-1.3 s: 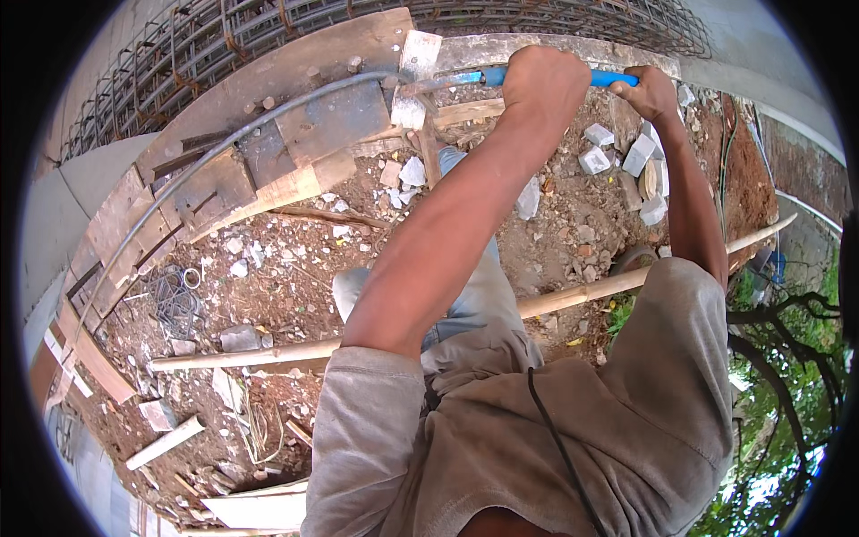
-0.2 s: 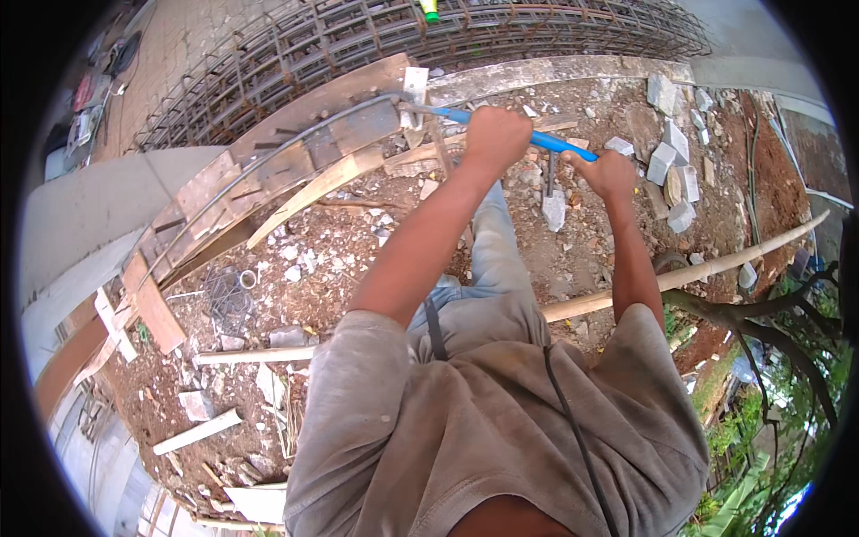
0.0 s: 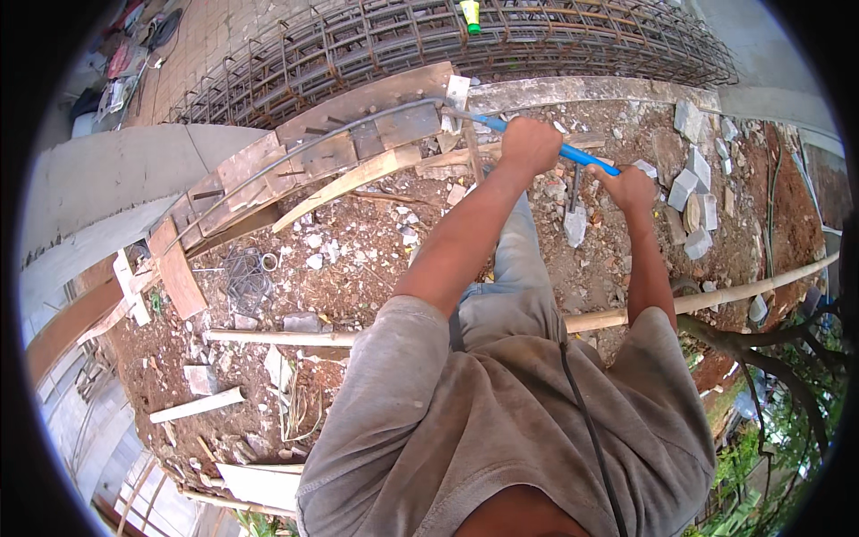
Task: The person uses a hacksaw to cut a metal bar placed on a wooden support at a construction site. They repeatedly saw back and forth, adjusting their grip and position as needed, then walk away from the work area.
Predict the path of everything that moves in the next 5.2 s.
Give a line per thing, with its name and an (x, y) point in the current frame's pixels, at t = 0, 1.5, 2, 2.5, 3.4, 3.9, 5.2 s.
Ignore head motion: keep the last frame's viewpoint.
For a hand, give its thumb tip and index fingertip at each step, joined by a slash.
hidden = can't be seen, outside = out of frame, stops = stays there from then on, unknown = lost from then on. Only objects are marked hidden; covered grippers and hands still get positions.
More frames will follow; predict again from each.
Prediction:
blue-handled rebar bending tool: (561, 150) (571, 66) (565, 62) (423, 15) (575, 39) (570, 70) (506, 26)
bent steel rebar rod: (295, 153) (294, 159) (274, 146) (198, 337) (464, 95) (455, 115) (443, 119)
left hand: (545, 148)/(541, 148) (401, 127)/(400, 114) (356, 107)/(366, 73) unknown
right hand: (585, 170)/(619, 186) (616, 130)/(624, 141) (603, 129)/(612, 142) (525, 118)/(503, 97) (633, 80)/(643, 83) (611, 95)/(624, 102) (526, 11)/outside

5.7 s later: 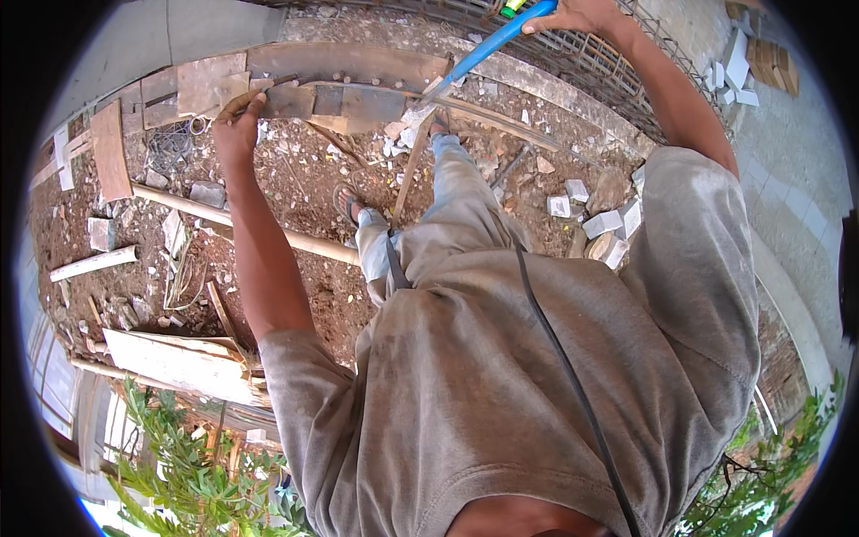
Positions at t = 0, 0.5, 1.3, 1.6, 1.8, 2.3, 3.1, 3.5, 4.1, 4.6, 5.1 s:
blue-handled rebar bending tool: (494, 42) (500, 46) (507, 44) (502, 45) (484, 48) (496, 51) (505, 50) (491, 56) (479, 63) (509, 47) (506, 53)
left hand: (261, 96)/(256, 92) (331, 119)/(320, 135) (560, 155)/(537, 146) (556, 155)/(531, 144) (557, 156)/(531, 144) (556, 156)/(533, 145) (288, 138)/(274, 132) (297, 89)/(250, 109) (299, 83)/(253, 99) (293, 88)/(252, 103) (286, 93)/(238, 125)
right hand: (537, 33)/(552, 9) (541, 42)/(557, 12) (544, 34)/(561, 1) (545, 41)/(566, 12) (533, 29)/outside (541, 40)/(567, 14) (546, 47)/(568, 19) (539, 43)/(564, 14) (542, 42)/(566, 14) (569, 24)/(592, 4) (568, 30)/(600, 10)

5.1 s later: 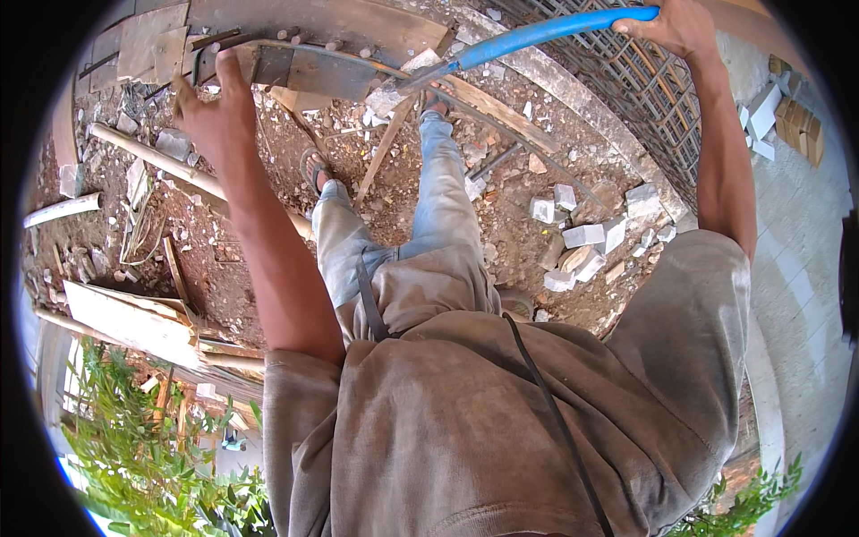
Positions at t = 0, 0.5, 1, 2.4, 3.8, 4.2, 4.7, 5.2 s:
blue-handled rebar bending tool: (530, 36) (529, 37) (556, 58) (490, 152) (479, 150) (486, 143) (487, 141) (488, 136)
bent steel rebar rod: (400, 75) (395, 69) (412, 41) (422, 52) (412, 56) (417, 53) (407, 63) (411, 57)
left hand: (228, 53)/(175, 90) (579, 198)/(545, 186) (537, 225)/(511, 198) (342, 230)/(334, 218) (339, 225)/(338, 211) (358, 218)/(359, 208) (344, 211)/(346, 231) (345, 206)/(344, 228)
right hand: (619, 31)/(664, 21) (625, 33)/(670, 28) (632, 83)/(680, 90) (496, 210)/(516, 236) (484, 217)/(513, 241) (501, 210)/(522, 229) (508, 203)/(528, 214) (499, 204)/(521, 220)

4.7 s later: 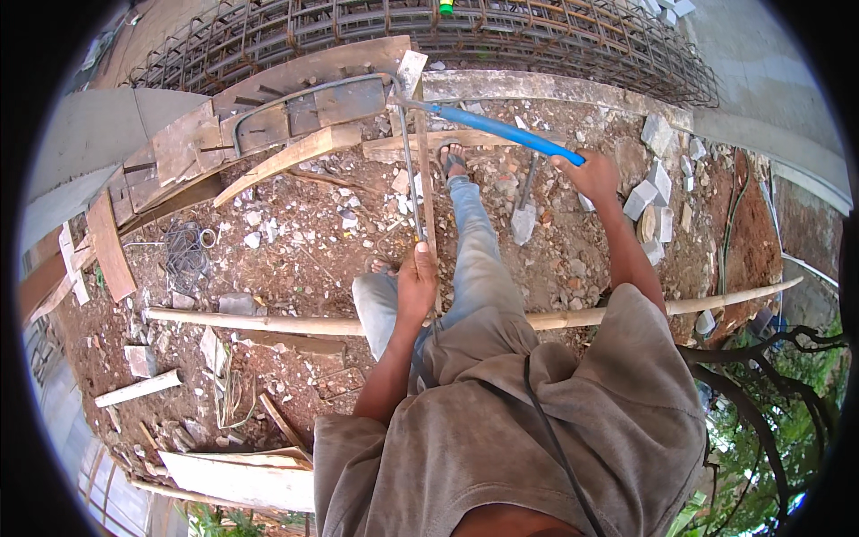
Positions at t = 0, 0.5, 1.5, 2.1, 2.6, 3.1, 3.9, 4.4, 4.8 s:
blue-handled rebar bending tool: (499, 129) (497, 121) (514, 111) (455, 124) (507, 109) (479, 56) outside (498, 22) outside
bent steel rebar rod: (401, 107) (401, 104) (404, 96) (372, 83) (308, 181) (301, 203) (334, 30) (342, 79) (337, 54)
left hand: (420, 244)/(431, 267) (419, 243)/(429, 269) (418, 246)/(434, 257) (391, 247)/(424, 236) (136, 214)/(169, 145) (166, 244)/(177, 219) (263, 226)/(301, 255) (302, 243)/(334, 281) (298, 235)/(336, 267)
right hand: (550, 161)/(575, 167) (544, 164)/(573, 174) (555, 168)/(582, 179) (414, 214)/(404, 220) (469, 208)/(466, 226) (489, 206)/(518, 219) (511, 11)/(517, 47) (489, 57)/(522, 88) (496, 16)/(525, 48)

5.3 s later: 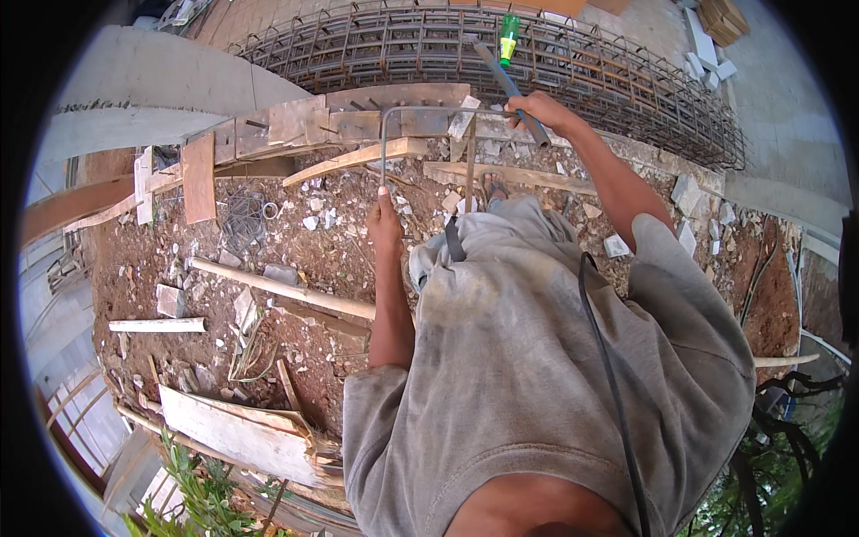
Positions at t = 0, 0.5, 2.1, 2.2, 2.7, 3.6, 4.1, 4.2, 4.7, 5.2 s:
blue-handled rebar bending tool: (511, 90) (510, 95) (504, 82) (502, 82) (516, 84) (530, 102) (525, 102) (527, 102) (547, 133) (538, 170)
bent steel rebar rod: (427, 109) (443, 112) (431, 134) (430, 131) (428, 136) (429, 124) (431, 120) stops
left hand: (381, 189)/(392, 212) (399, 179)/(406, 199) (399, 189)/(403, 216) (398, 186)/(404, 214) (397, 189)/(404, 213) (396, 181)/(396, 213) (536, 181)/(529, 156) (537, 177)/(525, 162) (516, 193)/(503, 185) (481, 211)/(466, 200)
right hand: (506, 104)/(507, 116) (500, 106)/(503, 117) (529, 65)/(537, 46) (529, 66)/(540, 47) (547, 52)/(558, 31) (573, 88)/(599, 74) (574, 83)/(597, 70) (574, 82)/(596, 69) (582, 132)/(617, 132) (566, 183)/(597, 198)

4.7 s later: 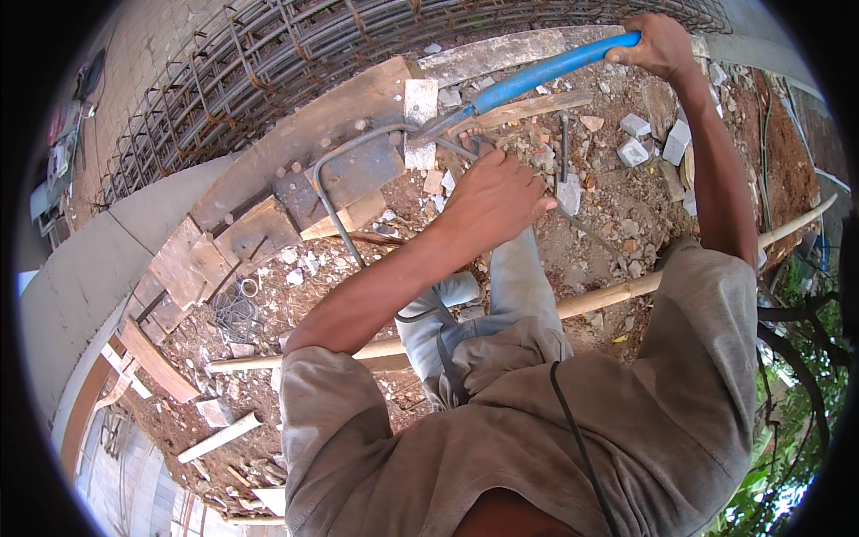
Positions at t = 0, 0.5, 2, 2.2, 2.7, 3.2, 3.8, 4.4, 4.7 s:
blue-handled rebar bending tool: (544, 72) (551, 132) (557, 127) (634, 144) (630, 171) (586, 141) (537, 138) (532, 128) (538, 136)
bent steel rebar rod: (365, 137) (363, 133) (363, 124) (344, 117) (333, 130) (318, 183) (348, 120) (340, 120) (346, 140)
left hand: (552, 206)/(525, 194) (509, 251)/(478, 237) (494, 244)/(470, 236) (488, 240)/(466, 230) (468, 249)/(449, 242) (484, 252)/(455, 242) (475, 253)/(452, 252) (360, 275)/(390, 255) (360, 296)/(351, 280)
right hand: (603, 61)/(643, 46) (608, 150)/(642, 149) (610, 152)/(641, 146) (614, 151)/(650, 161) (610, 174)/(635, 187) (601, 177)/(632, 179) (587, 189)/(627, 198) (592, 175)/(628, 181) (593, 187)/(628, 187)

